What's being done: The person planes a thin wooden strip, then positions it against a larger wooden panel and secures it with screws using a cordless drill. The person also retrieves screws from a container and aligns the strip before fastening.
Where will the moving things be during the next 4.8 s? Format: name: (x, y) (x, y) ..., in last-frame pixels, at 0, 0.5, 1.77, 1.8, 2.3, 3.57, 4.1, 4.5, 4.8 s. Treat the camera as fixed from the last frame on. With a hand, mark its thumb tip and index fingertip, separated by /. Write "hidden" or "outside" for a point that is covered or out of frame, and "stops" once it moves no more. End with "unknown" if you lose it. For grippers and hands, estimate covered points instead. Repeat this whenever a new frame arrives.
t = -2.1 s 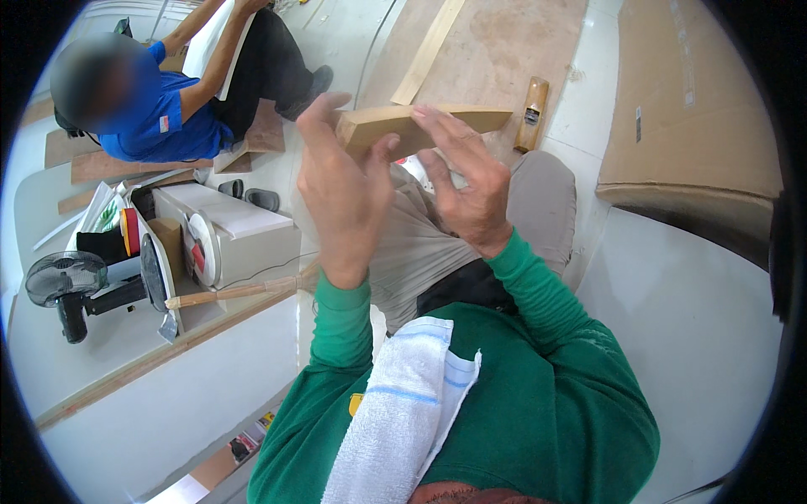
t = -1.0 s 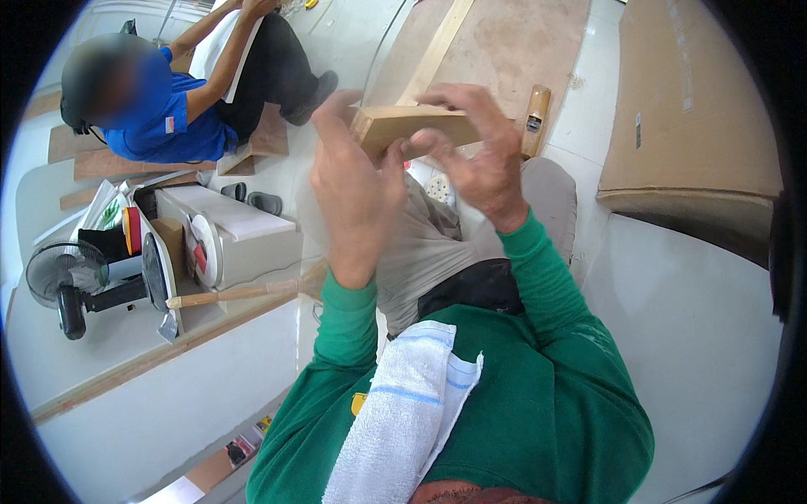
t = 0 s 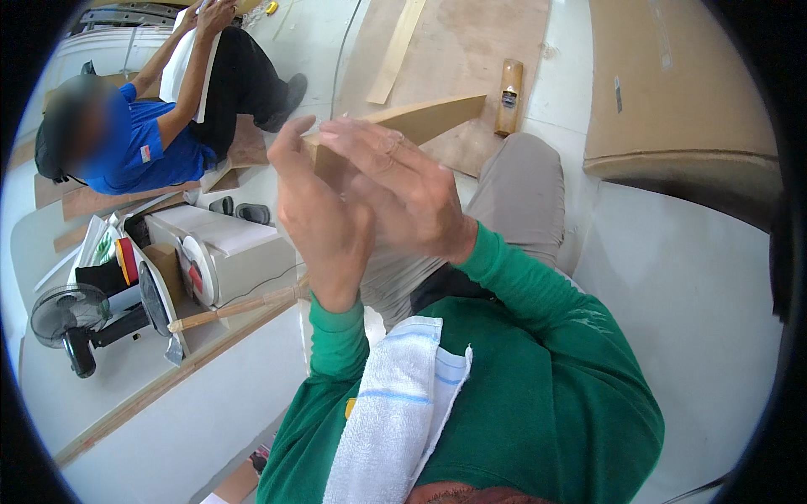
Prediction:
thin wooden strip: (410, 122) (383, 137) (374, 125) (373, 125) (369, 125) hidden hidden hidden hidden
wooden hand plane: (509, 97) (509, 97) (509, 97) (509, 97) (508, 91) hidden (318, 156) (275, 400) (275, 459)
left hand: (357, 160)/(308, 119) (338, 164)/(288, 132) (318, 147)/(273, 124) (316, 146)/(272, 124) (286, 132)/(276, 147) (256, 251)/(232, 234) (343, 460)/(359, 457) (356, 496)/(361, 493) outside/(322, 503)
right hand: (354, 179)/(333, 139) (457, 116)/(445, 96) (477, 113)/(473, 97) (476, 112)/(472, 96) (486, 112)/(513, 94) (544, 117)/(571, 115) (369, 144)/(379, 117) (352, 246)/(365, 228) (308, 363)/(317, 345)

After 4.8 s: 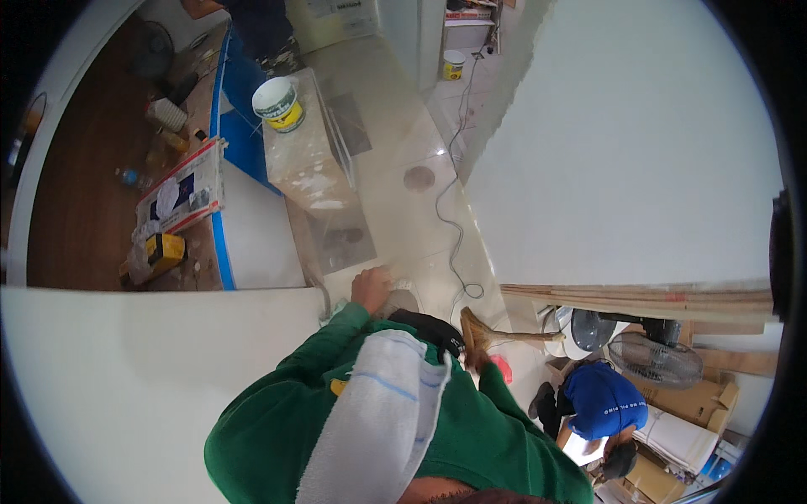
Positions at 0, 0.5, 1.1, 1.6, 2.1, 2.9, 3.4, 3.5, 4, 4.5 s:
thin wooden strip: hidden hidden (399, 100) (390, 68) (434, 48) (532, 70) (552, 98) (556, 107) (547, 99) (555, 125)
wooden hand plane: (447, 325) (424, 170) (417, 68) (449, 40) (544, 51) (627, 134) (629, 119) stops
left hand: (391, 283)/(388, 271) (404, 209)/(413, 189) (389, 111)/(387, 112) (370, 77)/(360, 77) (401, 47)/(405, 45) (518, 50)/(515, 56) (543, 87)/(546, 91) (542, 95)/(545, 99) (560, 93)/(552, 105) (575, 117)/(572, 125)
right hand: (459, 349)/(460, 348) (410, 183)/(418, 178) (402, 90)/(414, 83) (432, 48)/(451, 54) (531, 46)/(544, 68) (615, 130)/(628, 147) (557, 94)/(556, 113) (558, 100)/(552, 119) (520, 84)/(529, 106) (517, 113)/(513, 116)

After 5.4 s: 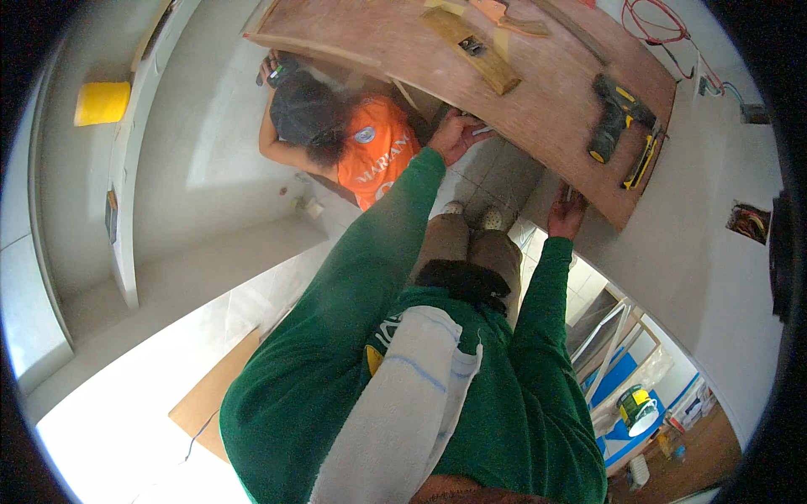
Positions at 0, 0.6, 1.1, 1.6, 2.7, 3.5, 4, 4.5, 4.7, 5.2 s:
left hand: (479, 117)/(483, 101) (472, 118)/(478, 104) (473, 95)/(478, 90) (469, 91)/(476, 86) (465, 86)/(476, 82) (459, 90)/(470, 86) (420, 96)/(453, 79) (403, 76)/(426, 57) (404, 74)/(425, 54) (400, 77)/(419, 57)
right hand: (582, 189)/(585, 181) (575, 196)/(593, 186) (601, 206)/(607, 194) (612, 216)/(605, 189) (613, 219)/(614, 187) (614, 223)/(609, 193) (618, 204)/(614, 189) (626, 202)/(625, 187) (626, 204)/(629, 186) (626, 196)/(631, 179)

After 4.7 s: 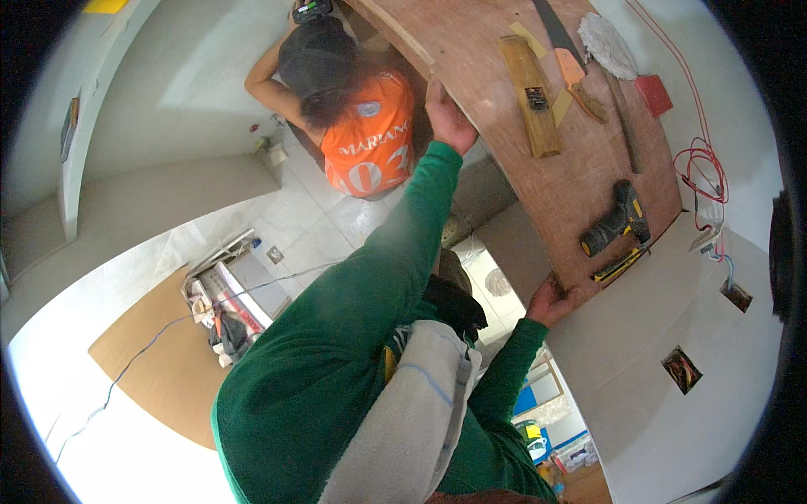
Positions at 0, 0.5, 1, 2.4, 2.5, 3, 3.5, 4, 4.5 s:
left hand: (432, 73)/(464, 61) (427, 76)/(456, 63) (448, 80)/(475, 73) (428, 85)/(455, 76) (427, 86)/(455, 75) (422, 77)/(456, 69) (426, 71)/(459, 65) stops
right hand: (581, 289)/(590, 271) (585, 285)/(594, 267) (588, 286)/(595, 273) (576, 288)/(575, 264) stops

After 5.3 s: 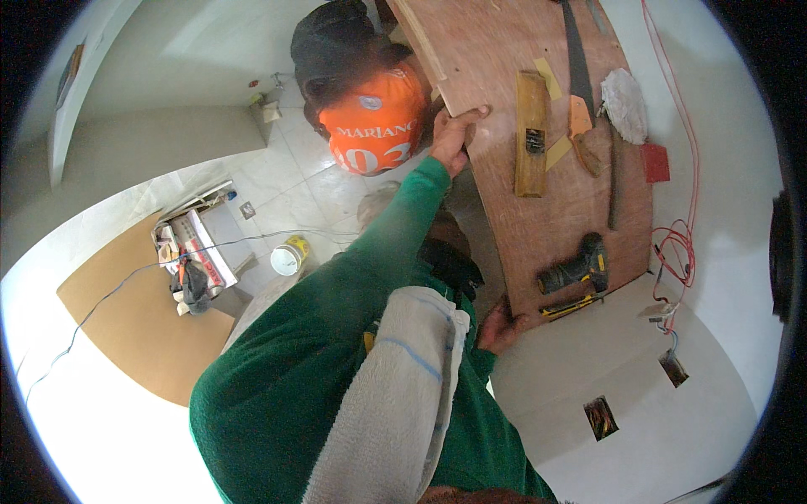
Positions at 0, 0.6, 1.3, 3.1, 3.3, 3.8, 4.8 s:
left hand: (485, 111)/(477, 102) (487, 108)/(482, 98) (489, 148)/(487, 137) (475, 141)/(482, 128) (480, 143)/(484, 136) (486, 146)/(484, 140) (491, 158)/(488, 143)
right hand: (526, 318)/(534, 296) (521, 256)/(515, 238) (514, 255)/(510, 236) (482, 288)/(476, 276) (528, 251)/(522, 245) (503, 40)/(501, 17) outside

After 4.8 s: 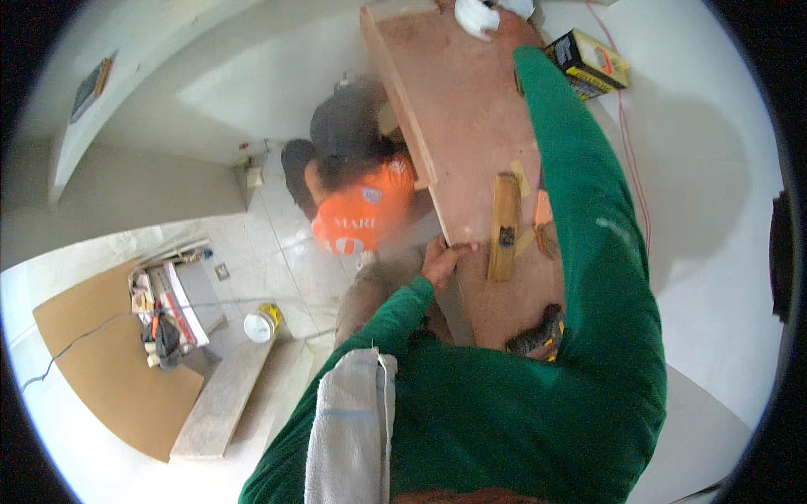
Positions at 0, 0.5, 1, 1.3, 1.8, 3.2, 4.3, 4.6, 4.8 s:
white plastic screw container: (477, 16) (485, 80) (508, 113) stops
right hand: (483, 27)/(494, 9) (505, 91)/(509, 75) (532, 113)/(532, 106) (517, 109)/(509, 98) (513, 116)/(507, 108) (536, 124)/(529, 110) (513, 124)/(509, 118) stops

